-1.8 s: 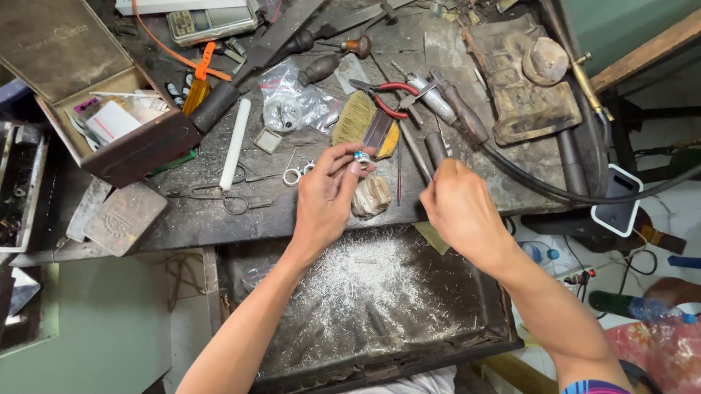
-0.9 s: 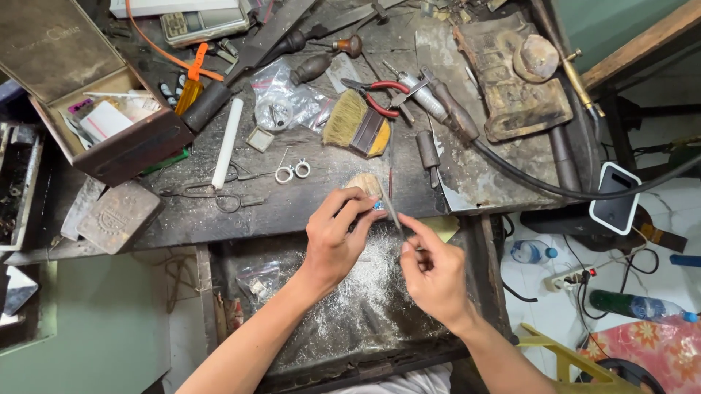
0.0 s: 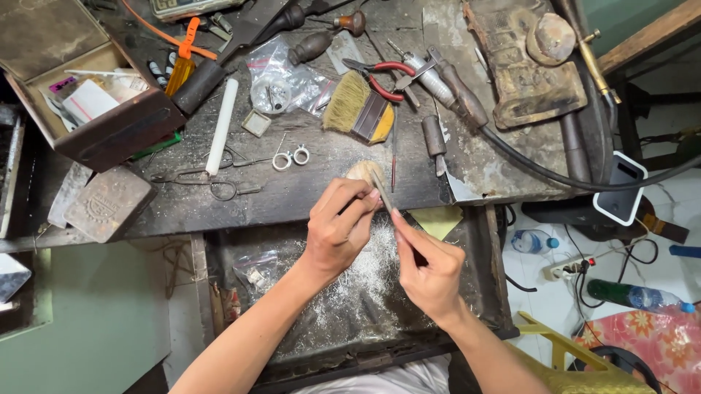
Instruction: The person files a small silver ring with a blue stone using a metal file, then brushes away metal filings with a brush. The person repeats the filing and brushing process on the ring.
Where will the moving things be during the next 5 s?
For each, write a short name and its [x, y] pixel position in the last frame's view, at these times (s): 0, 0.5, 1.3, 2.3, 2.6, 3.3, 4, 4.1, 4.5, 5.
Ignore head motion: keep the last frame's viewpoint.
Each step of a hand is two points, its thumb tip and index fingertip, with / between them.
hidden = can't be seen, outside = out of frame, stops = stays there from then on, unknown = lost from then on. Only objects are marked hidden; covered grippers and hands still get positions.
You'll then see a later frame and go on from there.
slim metal file: [393, 211] [392, 208] [395, 213] [394, 212] [392, 210] [388, 200] [393, 206] [398, 219] [394, 213] [405, 197]
right hand: [400, 231]/[383, 211] [401, 231]/[385, 213] [403, 235]/[386, 216] [403, 233]/[386, 214] [402, 233]/[386, 214] [402, 225]/[385, 208] [403, 229]/[388, 210] [406, 238]/[391, 220] [403, 237]/[388, 217] [415, 217]/[407, 198]

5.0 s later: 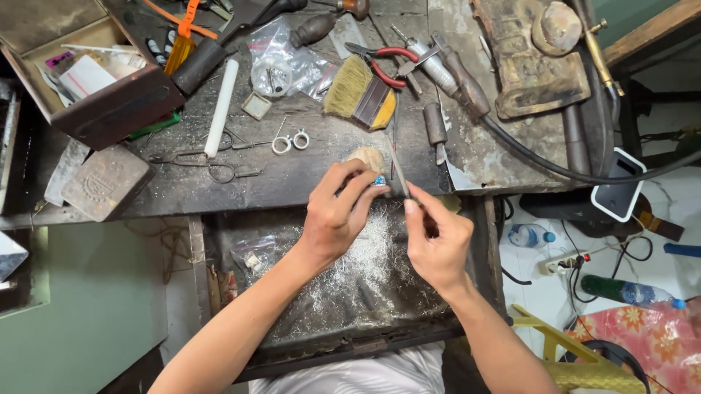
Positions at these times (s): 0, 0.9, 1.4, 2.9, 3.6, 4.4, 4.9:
small silver ring with blue stone: [379, 181] [385, 150] [389, 155] [391, 162] stops
slim metal file: [403, 183] [408, 174] [419, 170] [405, 193] [404, 190] [399, 176] [394, 157]
left hand: [385, 181]/[377, 176] [388, 158]/[396, 147] [391, 161]/[402, 153] [399, 170]/[409, 164] [398, 171]/[407, 166] [398, 172]/[407, 168] [397, 170]/[409, 163]
right hand: [413, 204]/[405, 184] [417, 194]/[405, 181] [432, 190]/[424, 172] [408, 210]/[403, 196] [408, 210]/[399, 198] [405, 200]/[395, 192] [402, 179]/[388, 172]

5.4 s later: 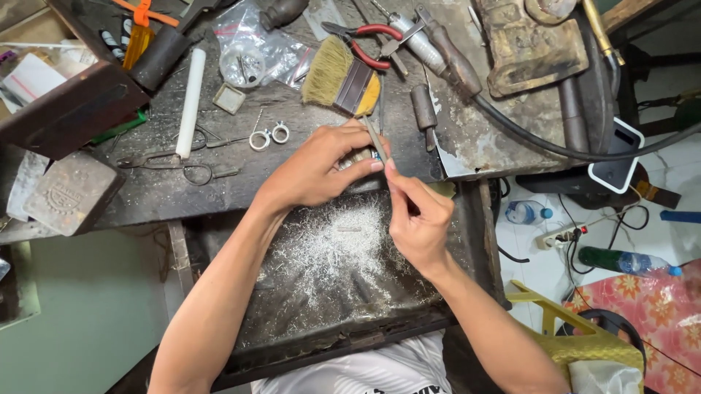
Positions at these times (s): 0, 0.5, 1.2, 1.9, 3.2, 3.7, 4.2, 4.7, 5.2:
slim metal file: [383, 155] [394, 183] [394, 155] [395, 177] [396, 184] [383, 157] [389, 166] [378, 149] [401, 153]
left hand: [381, 164]/[393, 156] [383, 163]/[393, 154] [381, 164]/[392, 156] [383, 163]/[395, 155] [383, 162]/[397, 152] [381, 164]/[395, 153] [384, 163]/[396, 151] [382, 162]/[396, 152] [362, 138]/[382, 127]
right hand: [391, 182]/[378, 175] [399, 201]/[384, 199] [399, 173]/[387, 166] [402, 197]/[385, 192] [403, 203]/[388, 197] [395, 181]/[377, 175] [398, 189]/[383, 181] [393, 175]/[378, 169] [416, 177]/[406, 157]

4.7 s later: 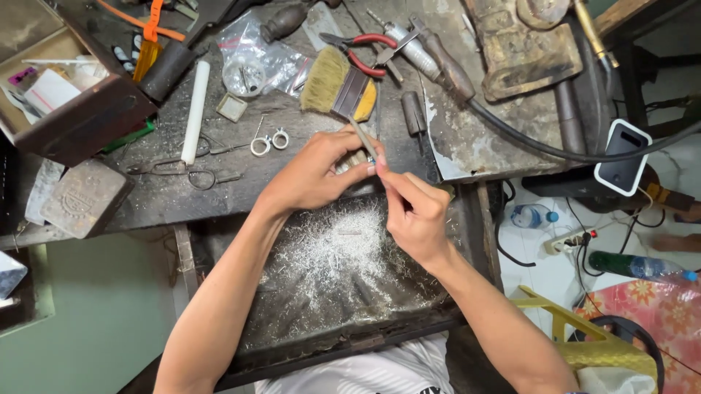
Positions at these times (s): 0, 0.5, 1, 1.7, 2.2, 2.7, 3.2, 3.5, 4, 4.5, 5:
small silver ring with blue stone: [371, 160] [366, 150] [360, 140] hidden hidden hidden hidden hidden hidden [372, 153] [369, 152]
slim metal file: [373, 153] [395, 157] [385, 163] [375, 159] [377, 161] [359, 132] [363, 138] [375, 155] [360, 136] [398, 167] [395, 176]
left hand: [376, 166]/[390, 156] [356, 143]/[374, 132] [358, 148]/[365, 133] [352, 145]/[362, 143] [354, 146]/[362, 146] [357, 144]/[366, 142] [359, 140]/[371, 137] [355, 145]/[366, 143] [360, 142]/[373, 131] [375, 161]/[381, 148] [375, 160]/[388, 146]
right hand: [388, 178]/[373, 173] [410, 180]/[401, 161] [399, 186]/[390, 167] [391, 188]/[376, 169] [390, 187]/[372, 171] [378, 165]/[357, 150] [380, 168]/[361, 155] [388, 183]/[370, 166] [378, 166]/[360, 152] [410, 187]/[398, 170] [408, 195]/[393, 180]

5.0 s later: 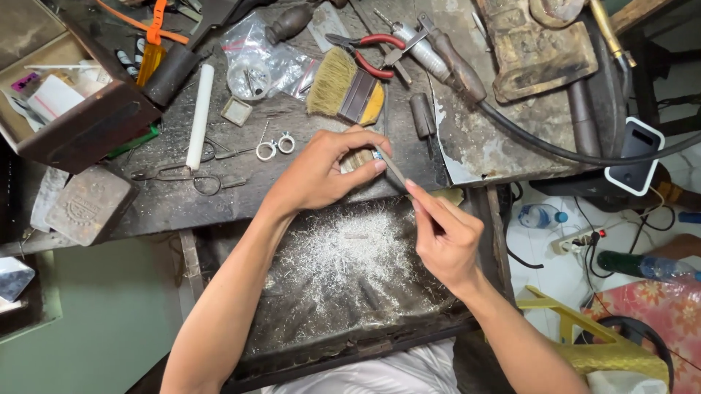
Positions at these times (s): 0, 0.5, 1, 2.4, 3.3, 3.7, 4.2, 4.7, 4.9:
slim metal file: [403, 180] [377, 153] [404, 176] [379, 156] [380, 155] [378, 154] [377, 153] [379, 156] [400, 187]
left hand: [384, 164]/[397, 149] [385, 165]/[397, 152] [388, 174]/[400, 157] [380, 172]/[396, 161] stops
right hand: [417, 199]/[402, 184] [397, 179]/[379, 165] [416, 197]/[405, 176] [395, 185]/[384, 166] [396, 186]/[384, 165] [397, 184]/[384, 166] [393, 182]/[381, 165] [395, 182]/[382, 165] [412, 210]/[403, 191]

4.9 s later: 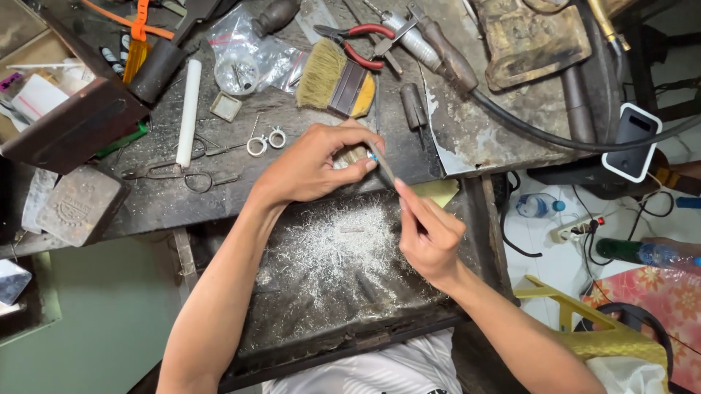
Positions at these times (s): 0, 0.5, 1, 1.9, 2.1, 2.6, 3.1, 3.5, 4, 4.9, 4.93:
small silver ring with blue stone: [371, 155] [371, 154] [373, 160] [320, 161] [318, 161] [307, 143] [296, 122] [279, 118] [261, 114] [325, 162] [329, 163]
slim metal file: [392, 178] [394, 179] [403, 132] hidden hidden [386, 138] [386, 138] [386, 138] [386, 138] hidden hidden
wide brush with yellow handle: [336, 81] [336, 81] [336, 81] [331, 76] [341, 82] [343, 167] [360, 116] [361, 136] [340, 179] [411, 144] [398, 150]
left hand: [374, 165]/[388, 154] [374, 164]/[388, 153] [376, 169]/[388, 152] [330, 166]/[315, 140] [324, 164]/[314, 138] [323, 166]/[313, 142] [299, 118]/[295, 124] [274, 115]/[293, 118] [239, 118]/[273, 104] [338, 172]/[320, 142] [335, 171]/[323, 147]
right hand: [406, 201]/[395, 182] [406, 199]/[395, 182] [422, 156]/[414, 146] [324, 109]/[363, 42] [342, 102]/[350, 78] [371, 168]/[362, 141] [371, 125]/[385, 83] [365, 140]/[391, 90] [347, 185]/[353, 148] [412, 156]/[450, 114] [401, 159]/[432, 119]

